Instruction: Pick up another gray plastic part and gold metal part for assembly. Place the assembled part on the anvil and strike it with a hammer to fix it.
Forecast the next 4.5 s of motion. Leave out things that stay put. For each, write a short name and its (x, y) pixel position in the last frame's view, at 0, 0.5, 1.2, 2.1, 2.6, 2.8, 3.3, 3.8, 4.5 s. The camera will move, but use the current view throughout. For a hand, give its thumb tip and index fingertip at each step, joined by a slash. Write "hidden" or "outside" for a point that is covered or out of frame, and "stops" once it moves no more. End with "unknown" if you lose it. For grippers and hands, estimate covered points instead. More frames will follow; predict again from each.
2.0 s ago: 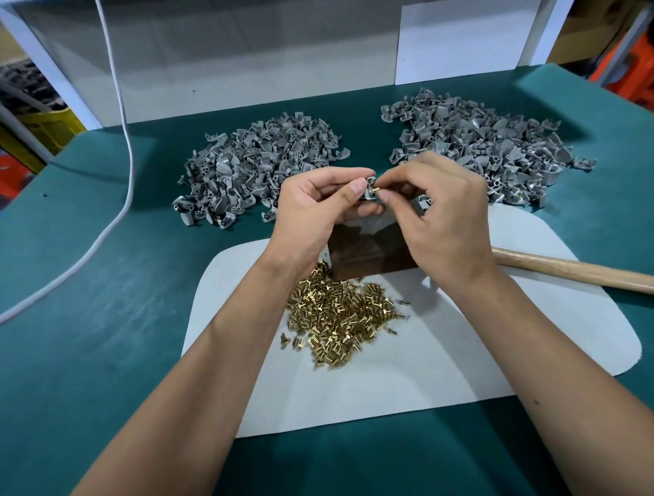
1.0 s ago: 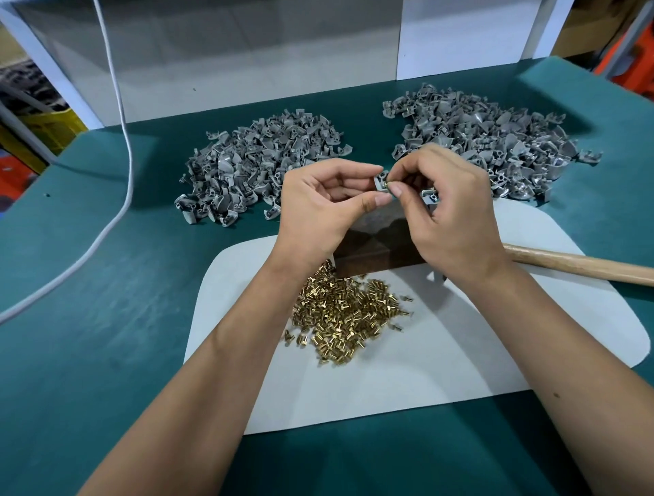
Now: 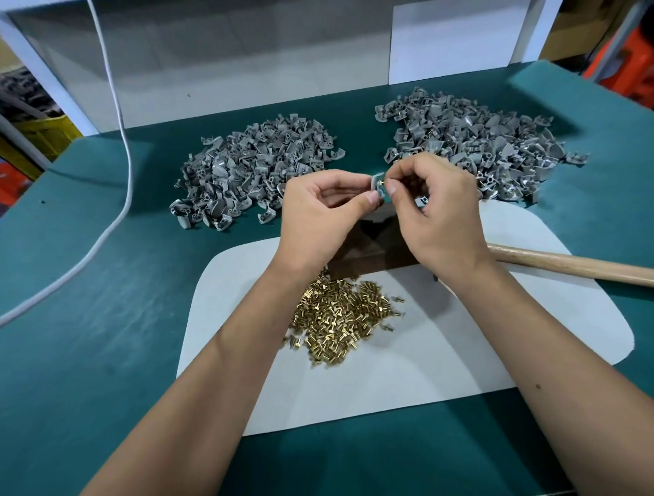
wooden-handled hammer: (538, 260) (538, 260) (538, 260) (561, 211) (529, 236) (541, 220) (543, 235) (516, 248) (547, 244)
gray plastic part: (379, 185) (379, 188) (366, 180) (370, 222) stops
small gold rivet: (381, 184) (381, 188) (368, 182) (369, 218) stops
left hand: (373, 200)/(370, 187) (378, 201)/(377, 188) (372, 192)/(368, 168) (360, 227)/(362, 222) stops
right hand: (395, 179)/(391, 181) (394, 186)/(390, 186) (389, 175)/(387, 179) (435, 184)/(443, 186) (392, 188)/(411, 206) (404, 171)/(415, 188) (389, 191)/(411, 207) (376, 194)/(392, 205) (389, 198)/(415, 211)

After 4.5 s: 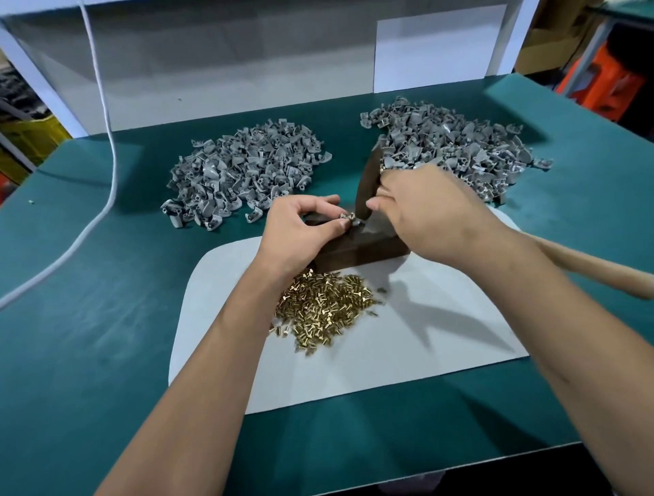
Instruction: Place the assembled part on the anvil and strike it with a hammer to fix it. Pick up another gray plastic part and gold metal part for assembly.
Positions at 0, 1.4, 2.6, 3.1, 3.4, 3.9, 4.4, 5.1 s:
wooden-handled hammer: (501, 233) (510, 252) stops
gray plastic part: (352, 218) (385, 179) hidden hidden hidden hidden hidden hidden
gray plastic part: hidden hidden (253, 190) (325, 191) (337, 195) (336, 195) (343, 201) (344, 197)
small gold rivet: hidden hidden hidden (336, 186) (344, 194) (342, 199) (348, 204) (348, 200)
left hand: (345, 229)/(347, 220) (292, 192)/(296, 197) (253, 193)/(251, 189) (322, 186)/(319, 171) (339, 207)/(338, 181) (338, 210)/(338, 184) stops
right hand: (371, 198)/(394, 209) (374, 189)/(383, 179) (261, 288)/(257, 289) (344, 190)/(336, 184) (354, 195)/(347, 184) (348, 197)/(352, 178) (354, 205)/(361, 185) (356, 201)/(356, 183)

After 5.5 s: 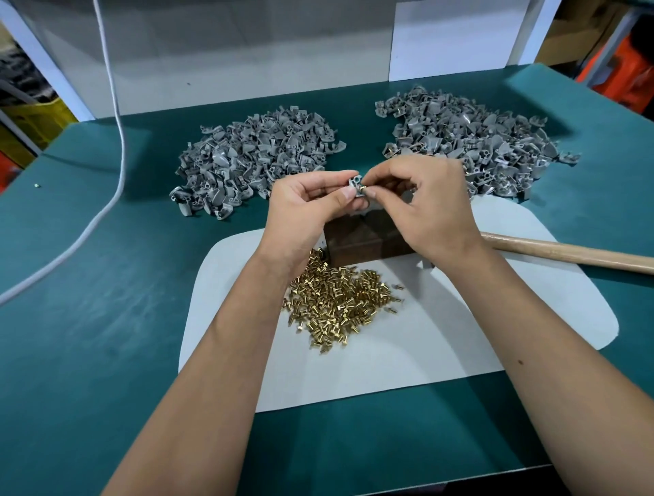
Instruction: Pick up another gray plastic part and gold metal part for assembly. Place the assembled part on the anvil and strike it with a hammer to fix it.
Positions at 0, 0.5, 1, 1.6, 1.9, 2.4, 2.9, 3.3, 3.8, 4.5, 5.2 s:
wooden-handled hammer: (540, 248) (540, 248) (540, 248) (540, 248) (540, 248) (576, 225) (530, 211) (532, 208) (545, 214) (534, 223) (535, 232)
gray plastic part: (357, 185) (366, 178) (369, 182) (364, 190) (354, 178) (378, 210) (375, 212) stops
small gold rivet: (362, 189) hidden hidden hidden (356, 181) (376, 207) (374, 209) stops
left hand: (350, 197)/(352, 179) (362, 201)/(356, 171) (364, 193)/(363, 184) (371, 202)/(360, 193) (363, 190)/(349, 167) (373, 213)/(372, 201) (368, 218)/(365, 215) (366, 220)/(363, 214) stops
right hand: (369, 185)/(366, 180) (378, 177)/(373, 176) (379, 177)/(374, 177) (374, 181)/(367, 184) (454, 206)/(453, 212) (456, 184)/(462, 195) (413, 154)/(419, 181) (409, 155)/(414, 169) (395, 170)/(407, 183) (403, 162)/(414, 177) (396, 182)/(413, 198)

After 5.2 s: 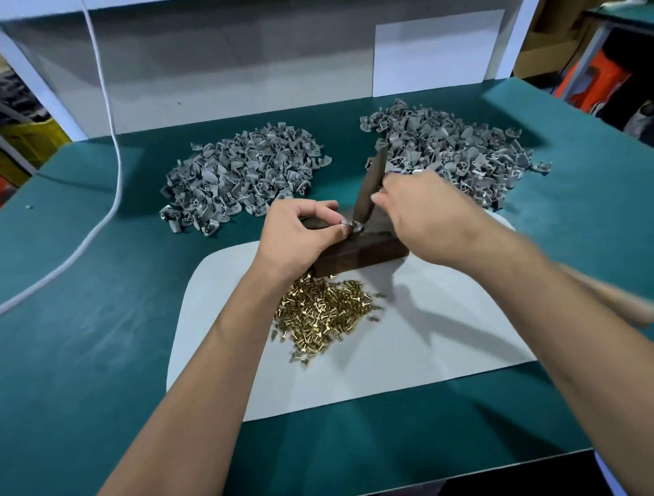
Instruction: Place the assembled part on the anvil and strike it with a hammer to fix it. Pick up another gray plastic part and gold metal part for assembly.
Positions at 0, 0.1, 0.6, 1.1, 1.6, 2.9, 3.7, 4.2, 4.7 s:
wooden-handled hammer: (496, 240) (512, 220) (534, 244) (498, 247) stops
gray plastic part: (353, 225) (353, 224) (354, 222) (346, 215) (376, 185) hidden hidden hidden hidden
gray plastic part: hidden hidden hidden hidden hidden (245, 201) (335, 194) (343, 202) (344, 205)
left hand: (348, 234)/(346, 226) (349, 233)/(348, 225) (346, 223)/(350, 225) (337, 217)/(342, 223) (238, 230)/(232, 211) (251, 206)/(247, 195) (339, 214)/(330, 182) (348, 222)/(341, 190) (348, 226)/(341, 193)
right hand: (373, 195)/(389, 210) (385, 191)/(404, 207) (431, 249)/(437, 248) (339, 220)/(340, 212) (368, 185)/(390, 201) (262, 322)/(259, 320) (358, 198)/(347, 192) (355, 206)/(362, 188) (353, 207)/(362, 190)

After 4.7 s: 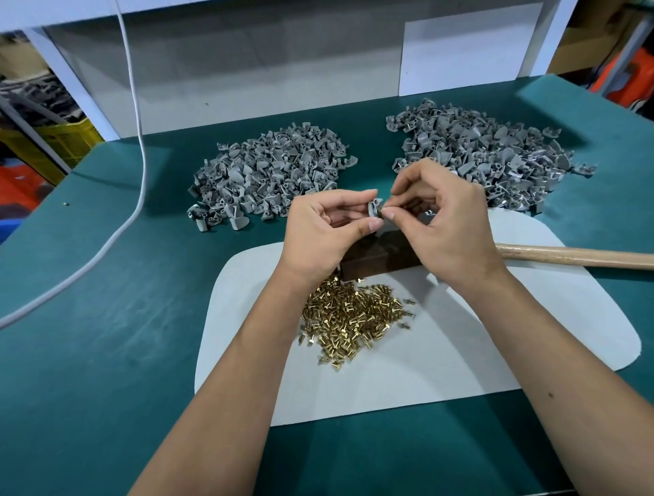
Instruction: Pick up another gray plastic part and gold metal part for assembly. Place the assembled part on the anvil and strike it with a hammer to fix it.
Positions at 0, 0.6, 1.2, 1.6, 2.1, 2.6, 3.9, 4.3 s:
wooden-handled hammer: (544, 255) (544, 255) (544, 255) (544, 255) (544, 255) (544, 255) (585, 234) (538, 229)
gray plastic part: (374, 208) (376, 214) (373, 209) (371, 210) (380, 203) (385, 203) (385, 226) (386, 225)
small gold rivet: (381, 210) (382, 216) (379, 212) (376, 213) hidden hidden (385, 223) (384, 223)
left hand: (378, 229)/(372, 195) (381, 231)/(374, 203) (382, 227)/(371, 201) (380, 229)/(370, 203) (366, 200)/(372, 197) (382, 218)/(382, 202) (373, 220)/(377, 210) (375, 230)/(375, 228)
right hand: (384, 210)/(395, 193) (389, 216)/(392, 203) (387, 211)/(382, 206) (388, 213)/(384, 210) (396, 201)/(392, 201) (395, 203)/(390, 204) (477, 209)/(476, 218) (414, 192)/(429, 213)

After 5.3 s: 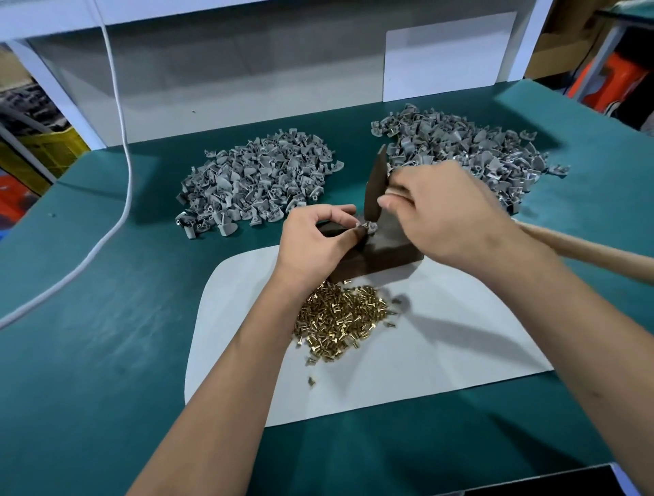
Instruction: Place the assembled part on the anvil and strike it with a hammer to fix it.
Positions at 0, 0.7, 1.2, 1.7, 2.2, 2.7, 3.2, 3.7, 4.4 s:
wooden-handled hammer: (506, 227) (545, 251) (536, 256) (536, 256) (536, 256) (536, 256) (536, 256) (544, 256) (508, 223)
gray plastic part: (368, 227) (364, 222) (366, 207) (368, 209) (369, 211) (370, 212) (377, 207) (370, 228) (372, 226)
small gold rivet: (366, 225) (364, 217) (367, 205) hidden hidden hidden (377, 204) (370, 224) (370, 224)
left hand: (361, 234)/(358, 232) (352, 223)/(355, 227) (353, 216)/(355, 212) (364, 213)/(357, 210) (361, 210)/(365, 208) (360, 208)/(361, 209) (364, 218)/(366, 210) (360, 230)/(357, 225) (362, 232)/(360, 230)
right hand: (382, 191)/(396, 202) (456, 259)/(463, 248) (357, 216)/(363, 198) (366, 218)/(372, 206) (369, 212)/(376, 209) (366, 211)/(374, 209) (371, 215)/(377, 198) (456, 267)/(458, 256) (402, 171)/(410, 197)

